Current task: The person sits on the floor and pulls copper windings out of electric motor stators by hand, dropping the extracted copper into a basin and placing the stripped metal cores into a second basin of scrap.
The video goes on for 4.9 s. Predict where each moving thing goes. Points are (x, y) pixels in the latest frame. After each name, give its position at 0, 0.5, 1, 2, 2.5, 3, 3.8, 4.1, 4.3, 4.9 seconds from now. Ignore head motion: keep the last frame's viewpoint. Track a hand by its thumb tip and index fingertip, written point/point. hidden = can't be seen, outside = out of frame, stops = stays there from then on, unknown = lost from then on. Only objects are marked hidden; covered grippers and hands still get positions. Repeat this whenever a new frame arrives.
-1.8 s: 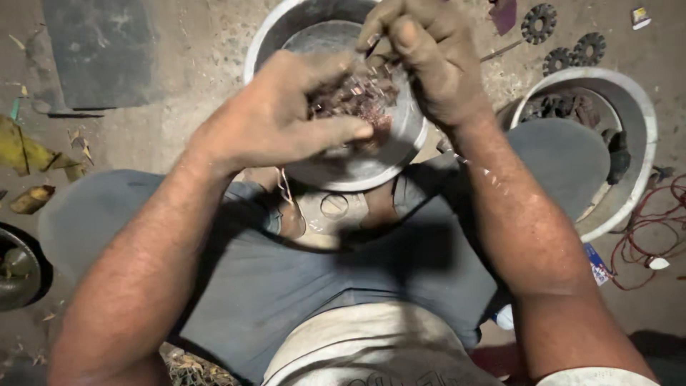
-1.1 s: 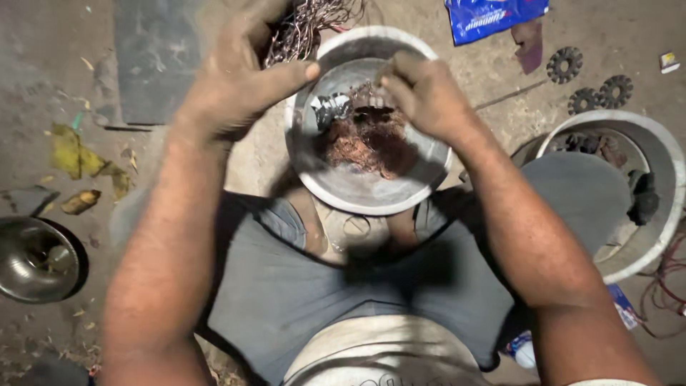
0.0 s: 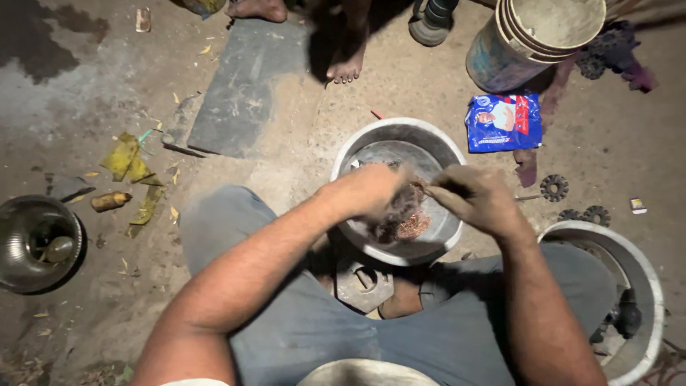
round slotted motor stator: (394, 208) hidden hidden (409, 238) (399, 188) (407, 176) (405, 201) (392, 210) (400, 196) (407, 188)
tangled bundle of dark copper wire: (416, 191) (459, 145) (480, 164) (580, 165) (533, 177) (447, 188) (405, 194) stops
left hand: (392, 202)/(410, 170) (438, 173)/(450, 157) (443, 192)/(450, 142) (430, 245)/(428, 227) (412, 185)/(409, 172) (416, 174)/(419, 159) (415, 203)/(416, 188) (409, 213)/(415, 196) (410, 202)/(414, 187) (415, 199)/(418, 178)
right hand: (435, 192)/(441, 186) (474, 156)/(454, 153) (515, 153)/(477, 149) (616, 168)/(611, 157) (516, 191)/(540, 165) (452, 211)/(476, 198) (443, 183)/(441, 187) (444, 185)/(443, 188) (446, 183)/(445, 182) (432, 188)/(430, 180)

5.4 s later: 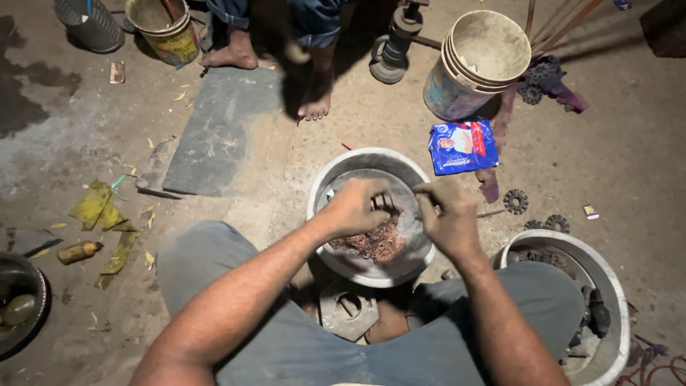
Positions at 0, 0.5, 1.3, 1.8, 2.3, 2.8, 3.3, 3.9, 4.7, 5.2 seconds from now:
round slotted motor stator: (377, 209) (373, 198) (392, 185) (396, 186) (384, 170) (367, 150) (386, 174) (371, 183) (384, 183) (372, 168)
left hand: (386, 215)/(390, 195) (384, 198)/(378, 182) (400, 187)/(402, 161) (406, 189)/(400, 173) (393, 161)/(387, 148) (377, 147)/(371, 133) (398, 171)/(385, 143) (377, 176)/(374, 167) (388, 177)/(386, 168) (375, 160)/(369, 154)
right hand: (419, 196)/(417, 188) (420, 199)/(418, 193) (424, 185)/(423, 175) (420, 194)/(417, 191) (416, 182)/(417, 175) (427, 180)/(422, 177) (406, 196)/(408, 189) (406, 192)/(400, 191) (418, 193)/(412, 191) (416, 190)/(409, 190)

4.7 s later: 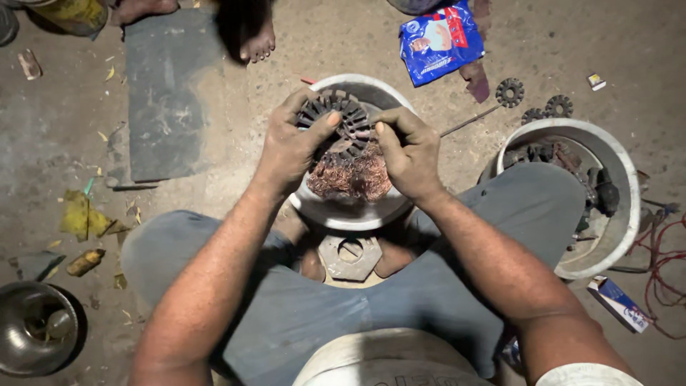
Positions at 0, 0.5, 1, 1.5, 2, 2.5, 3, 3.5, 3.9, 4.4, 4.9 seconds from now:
round slotted motor stator: (336, 124) (317, 111) (320, 126) (323, 131) (340, 119) (325, 101) (313, 106) (333, 110) (331, 115) (320, 118) (330, 127)
left hand: (338, 117)/(335, 105) (317, 100)/(309, 94) (321, 114)/(319, 100) (321, 113)/(325, 99) (345, 108)/(340, 100) (327, 86)/(318, 78) (319, 98)/(308, 90) (341, 104)/(325, 88) (335, 106)/(319, 97) (327, 109)/(316, 97) (331, 115)/(333, 104)
right hand: (380, 125)/(373, 123) (378, 120)/(371, 122) (367, 130)/(361, 114) (360, 130)/(351, 121) (370, 126)/(359, 126) (381, 95)/(376, 93) (362, 125)/(360, 111) (375, 106)/(371, 99) (369, 113)/(367, 106) (371, 116)/(367, 114) (370, 121)/(367, 118)

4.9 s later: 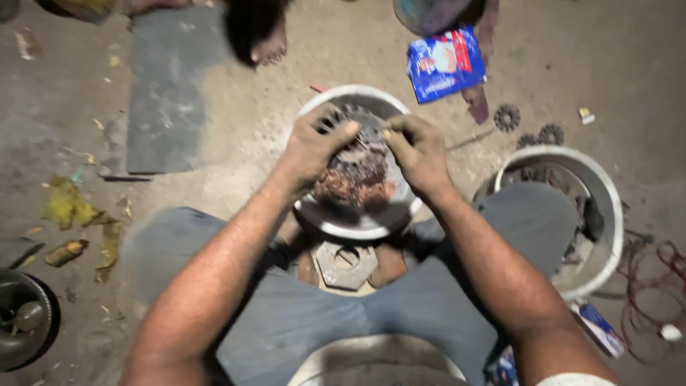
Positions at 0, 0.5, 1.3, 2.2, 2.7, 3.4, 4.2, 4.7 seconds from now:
round slotted motor stator: (352, 137) (356, 137) (356, 147) (344, 117) (343, 125) (359, 141) (350, 126) (346, 126)
left hand: (355, 126)/(355, 115) (364, 131)/(357, 125) (363, 146)/(357, 127) (349, 113)/(338, 103) (350, 120)/(340, 115) (366, 138)/(358, 128) (355, 119)/(348, 105) (351, 123)/(343, 111)
right hand: (388, 135)/(385, 131) (391, 138)/(384, 140) (393, 146)/(396, 155) (399, 141)/(405, 146) (396, 137)/(396, 132) (404, 130)/(405, 120) (398, 128)/(397, 129) (403, 115)/(404, 115)

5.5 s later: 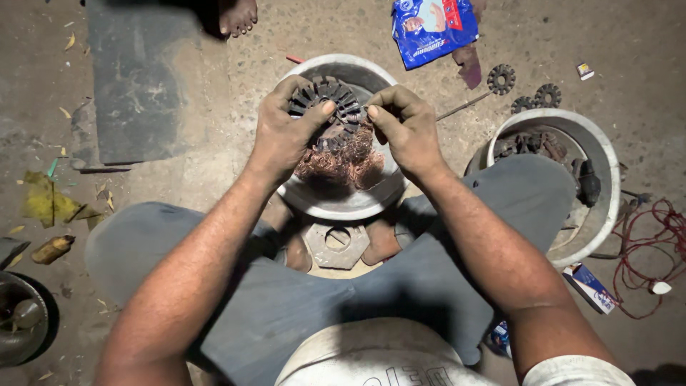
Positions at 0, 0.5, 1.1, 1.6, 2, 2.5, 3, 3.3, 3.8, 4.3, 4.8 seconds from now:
round slotted motor stator: (327, 113) (334, 125) (310, 96) (318, 106) (321, 113) (313, 99) (311, 103) (316, 105) (312, 96) (321, 95) (311, 100)
left hand: (331, 106)/(326, 91) (339, 116)/(333, 103) (319, 90)/(306, 77) (323, 101)/(315, 89) (327, 107)/(323, 87) (317, 93)/(311, 80) (320, 95)/(312, 82) (322, 97)/(314, 82) (318, 90)/(312, 71) (324, 83)/(317, 69) (321, 89)/(309, 79)
right hand: (372, 111)/(372, 111) (369, 118)/(365, 120) (380, 106)/(384, 108) (368, 110)/(365, 99) (366, 115)/(362, 122) (370, 105)/(364, 105) (385, 95)/(386, 73) (369, 105)/(364, 93) (369, 103)/(370, 107) (371, 88)/(378, 91) (358, 109)/(354, 85)

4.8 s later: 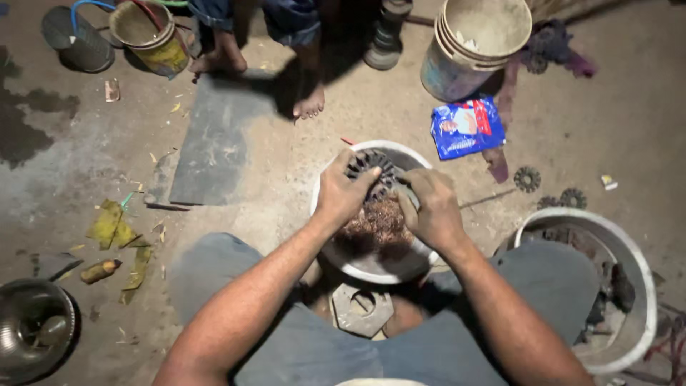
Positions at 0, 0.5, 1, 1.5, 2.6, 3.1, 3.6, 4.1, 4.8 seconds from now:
round slotted motor stator: (367, 178) (368, 182) (370, 183) (370, 183) (367, 173) (359, 174) (369, 179) (368, 184) (351, 167)
left hand: (376, 171)/(367, 162) (373, 177)/(366, 168) (375, 177)/(369, 169) (377, 180)/(375, 165) (371, 165)/(365, 152) (367, 169)/(357, 162) (375, 175)/(371, 164) (376, 179)/(372, 164) (355, 158)/(346, 153)
right hand: (405, 190)/(404, 172) (413, 188)/(413, 184) (410, 185)/(411, 188) (413, 185)/(413, 192) (422, 167)/(427, 175) (410, 192)/(407, 175) (411, 179)/(412, 179) (405, 185)/(406, 188) (405, 190)/(409, 193)

